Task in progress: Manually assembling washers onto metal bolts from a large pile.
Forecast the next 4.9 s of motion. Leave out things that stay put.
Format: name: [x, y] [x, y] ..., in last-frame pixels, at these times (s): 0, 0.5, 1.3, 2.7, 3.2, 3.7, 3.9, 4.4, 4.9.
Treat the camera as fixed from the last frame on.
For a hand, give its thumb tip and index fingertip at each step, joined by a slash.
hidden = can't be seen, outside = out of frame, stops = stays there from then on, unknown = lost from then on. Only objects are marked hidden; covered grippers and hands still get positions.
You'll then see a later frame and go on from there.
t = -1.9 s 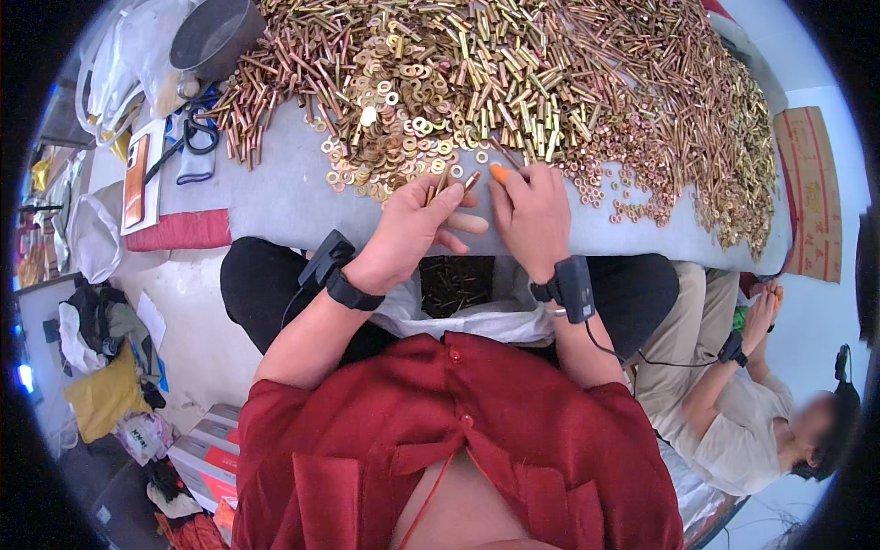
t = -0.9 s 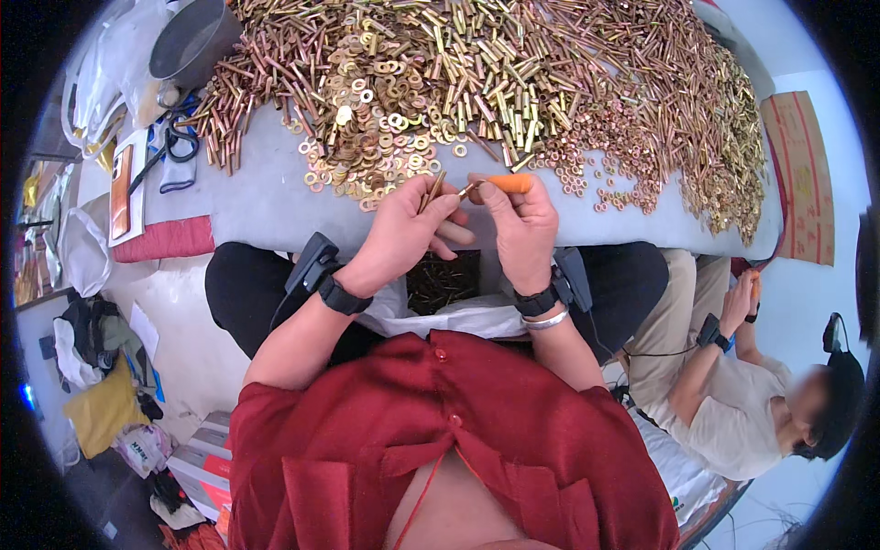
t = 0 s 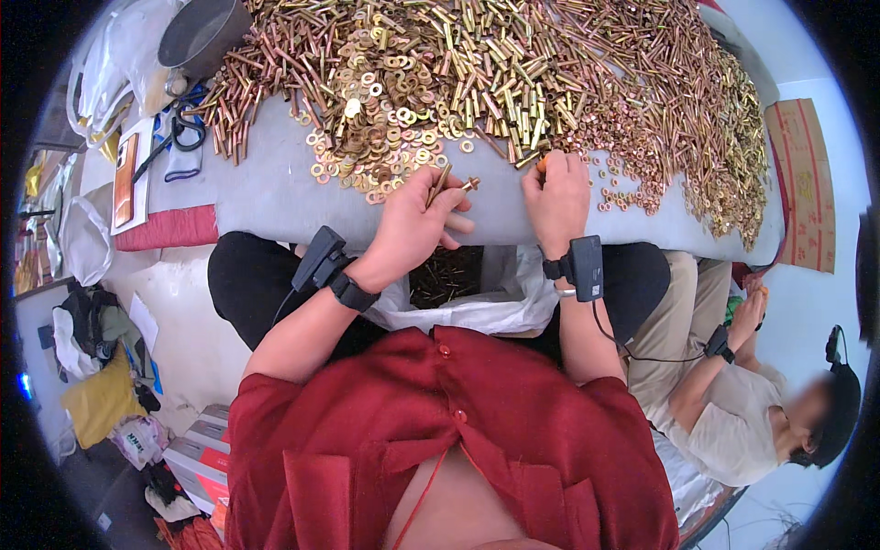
copper-coloured bolt: [491, 144] [491, 144] [491, 144] [491, 144] [483, 181] [474, 220] [479, 191] [465, 174] [462, 183]
small bunch of bolts: [439, 183] [445, 188] [444, 183] [447, 186] [433, 179] [460, 202] [451, 187] [434, 177] [439, 177]
brass sleeve: hidden hidden hidden hidden hidden hidden hidden [508, 156] [469, 176]
left hand: [458, 190]/[457, 187] [459, 198]/[458, 191] [460, 191]/[461, 187] [460, 193]/[471, 192] [449, 186]/[459, 194] [468, 200]/[477, 217] [469, 195]/[477, 204] [456, 181]/[460, 189] [457, 185]/[462, 189]
right hand: [540, 170]/[547, 168] [488, 193]/[485, 178] [486, 185]/[481, 168] [529, 166]/[508, 172] [508, 169]/[502, 154] [501, 216]/[498, 202] [518, 169]/[533, 155] [518, 165]/[525, 153] [484, 187]/[475, 164]

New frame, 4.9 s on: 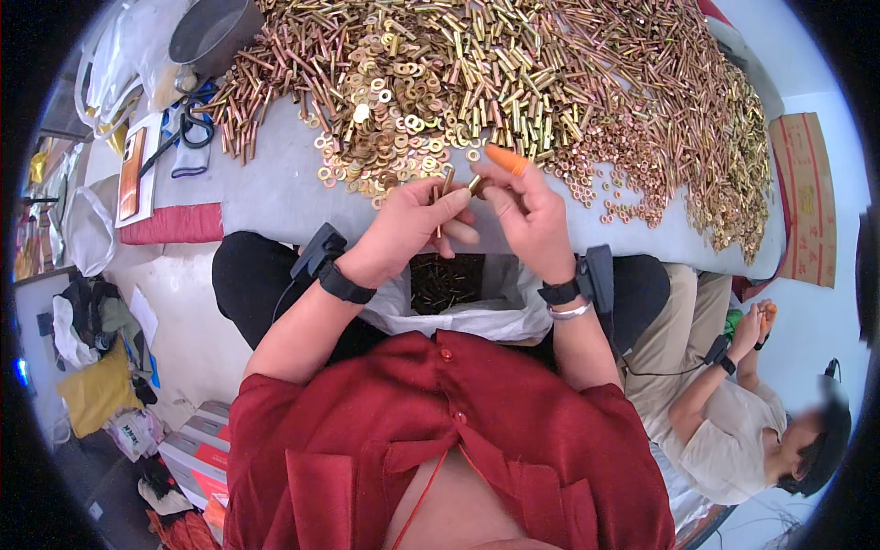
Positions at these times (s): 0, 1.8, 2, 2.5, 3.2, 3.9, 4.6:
brass sleeve: [476, 184] [468, 193] [473, 195] [469, 195] [475, 205] [477, 195] [475, 193]
right hand: [490, 195]/[482, 172] [553, 182]/[561, 180] [553, 182]/[559, 177] [574, 190]/[579, 182] [497, 205]/[498, 194] [494, 189]/[493, 182] [554, 191]/[505, 181]

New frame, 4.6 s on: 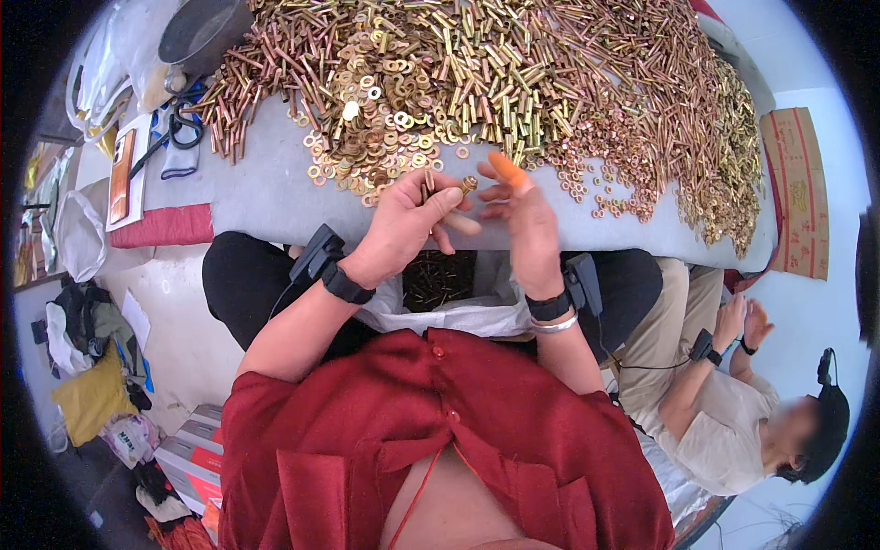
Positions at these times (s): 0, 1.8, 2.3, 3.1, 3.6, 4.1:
small bunch of bolts: [428, 184] [419, 214] [429, 240] hidden hidden hidden
brass bolt with sleeve: hidden [443, 174] [456, 192] [457, 188] [464, 194] [460, 196]
flat brass washer: [462, 151] hidden [461, 187] [459, 185] hidden hidden
left hand: [453, 189]/[458, 187] [428, 170]/[441, 178] [450, 189]/[451, 197] [449, 189]/[448, 192] [455, 198]/[452, 196] [454, 200]/[452, 196]
right hand: [543, 186]/[494, 177] [468, 167]/[476, 164] [466, 192]/[473, 186] [521, 176]/[528, 173] [481, 194]/[485, 171] [476, 191]/[477, 167]

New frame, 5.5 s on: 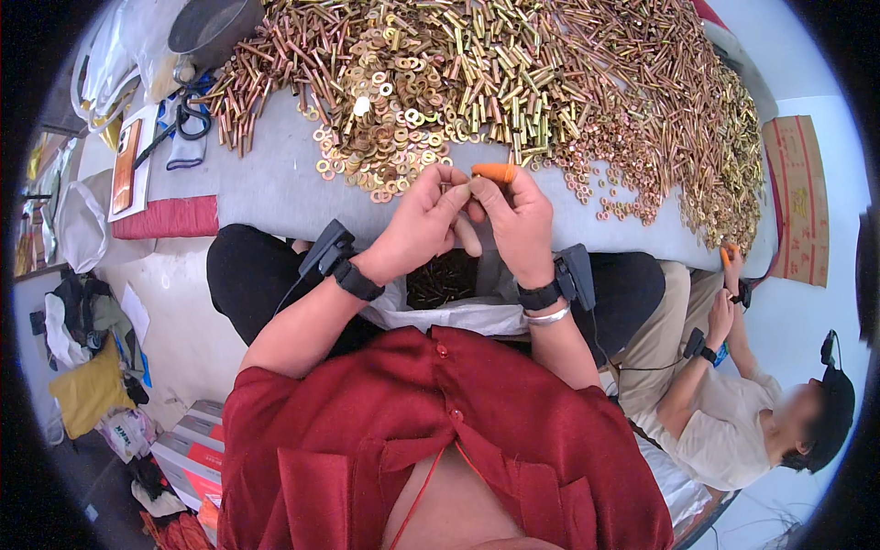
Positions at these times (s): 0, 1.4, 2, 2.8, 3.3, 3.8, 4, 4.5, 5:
brass bolt with sleeve: [470, 184] [460, 179] [480, 194] [480, 197] [476, 186] [491, 216] hidden hidden hidden
brass bolt: hidden hidden hidden hidden hidden hidden [464, 229] [462, 195] [468, 207]
brass sleeve: hidden hidden hidden hidden hidden hidden hidden [492, 186] [475, 203]
left hand: [466, 185]/[468, 186] [452, 180]/[452, 177] [472, 195]/[471, 191] [470, 193]/[474, 193] [463, 190]/[472, 190] [481, 215]/[486, 213] [486, 230]/[491, 219] [465, 205]/[470, 177] [464, 218]/[466, 203]
right hand: [481, 179]/[478, 172] [476, 176]/[469, 161] [496, 196]/[490, 181] [493, 188]/[486, 178] [561, 182]/[492, 186] [547, 179]/[519, 189] [518, 162]/[529, 154] [516, 193]/[507, 178] [506, 205]/[494, 192]

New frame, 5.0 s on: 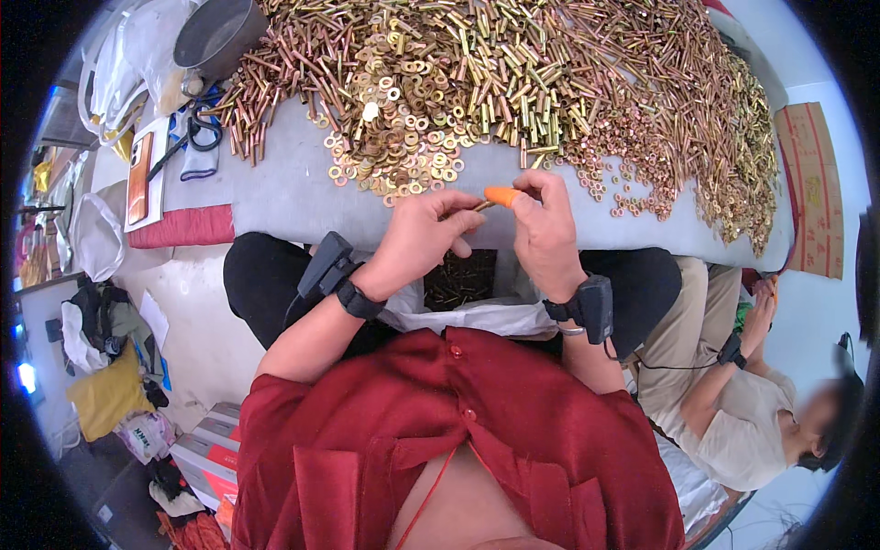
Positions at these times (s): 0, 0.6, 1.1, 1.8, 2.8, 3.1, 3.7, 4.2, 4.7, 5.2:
brass bolt: [480, 208] [447, 161] [472, 189] [478, 184] [498, 191] [492, 185] [501, 178] [502, 172] stops
brass sleeve: [487, 203] [447, 161] [470, 190] [475, 185] [496, 192] [491, 186] hidden hidden hidden hidden
left hand: [476, 219]/[478, 203] [443, 170]/[445, 163] [463, 191]/[468, 191] [470, 193]/[468, 189] [486, 197]/[484, 188] [486, 191]/[484, 184] [493, 184]/[490, 181] [494, 179]/[495, 176] [496, 178]/[490, 169] [498, 184]/[491, 170]
right hand: [518, 205]/[505, 192] [471, 168]/[480, 162] [486, 201]/[492, 189] [528, 180]/[535, 172] [511, 190]/[508, 181] [509, 177]/[506, 166] [512, 174]/[506, 160] [513, 166]/[506, 153] [510, 168]/[509, 153] [519, 168]/[522, 155]

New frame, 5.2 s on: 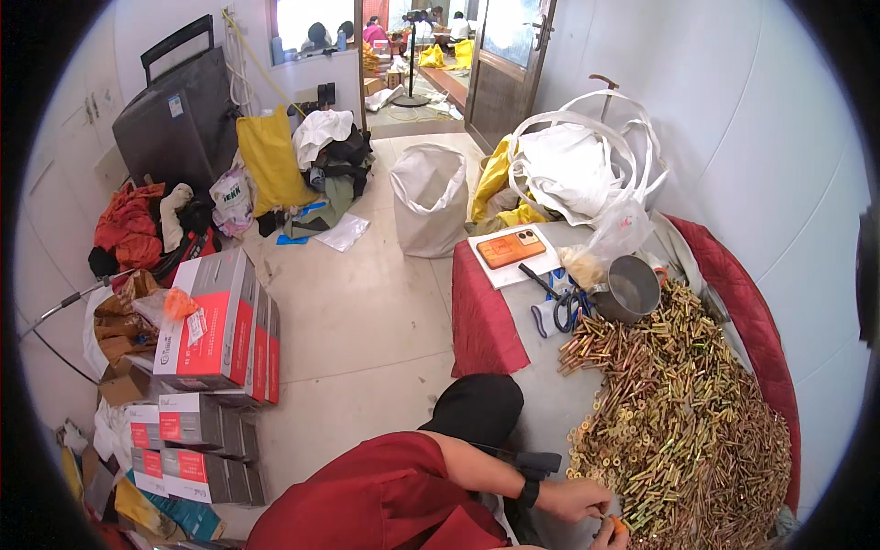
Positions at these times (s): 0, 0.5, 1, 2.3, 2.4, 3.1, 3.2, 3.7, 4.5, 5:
brass bolt: [604, 516] [606, 517] [603, 498] hidden hidden hidden hidden hidden hidden hidden
handful of copper-coloured bolts: hidden hidden hidden hidden hidden [576, 363] [574, 368] [567, 369] [554, 370] [531, 350]
left hand: [596, 517]/[602, 509] [600, 515]/[600, 514] [601, 494]/[602, 496] [563, 364]/[557, 360] [560, 353]/[554, 348] [575, 375]/[579, 363] [575, 378]/[578, 368] [559, 356]/[561, 356] [555, 367]/[558, 364] [532, 336]/[537, 345]
right hand: [606, 521]/[612, 517] [613, 519]/[615, 513] [632, 525]/[617, 502] [590, 478]/[595, 474] [594, 463]/[599, 458] [583, 392]/[587, 376] [583, 402]/[587, 386] [572, 390]/[590, 377] [585, 394]/[591, 383] [560, 385]/[571, 386]

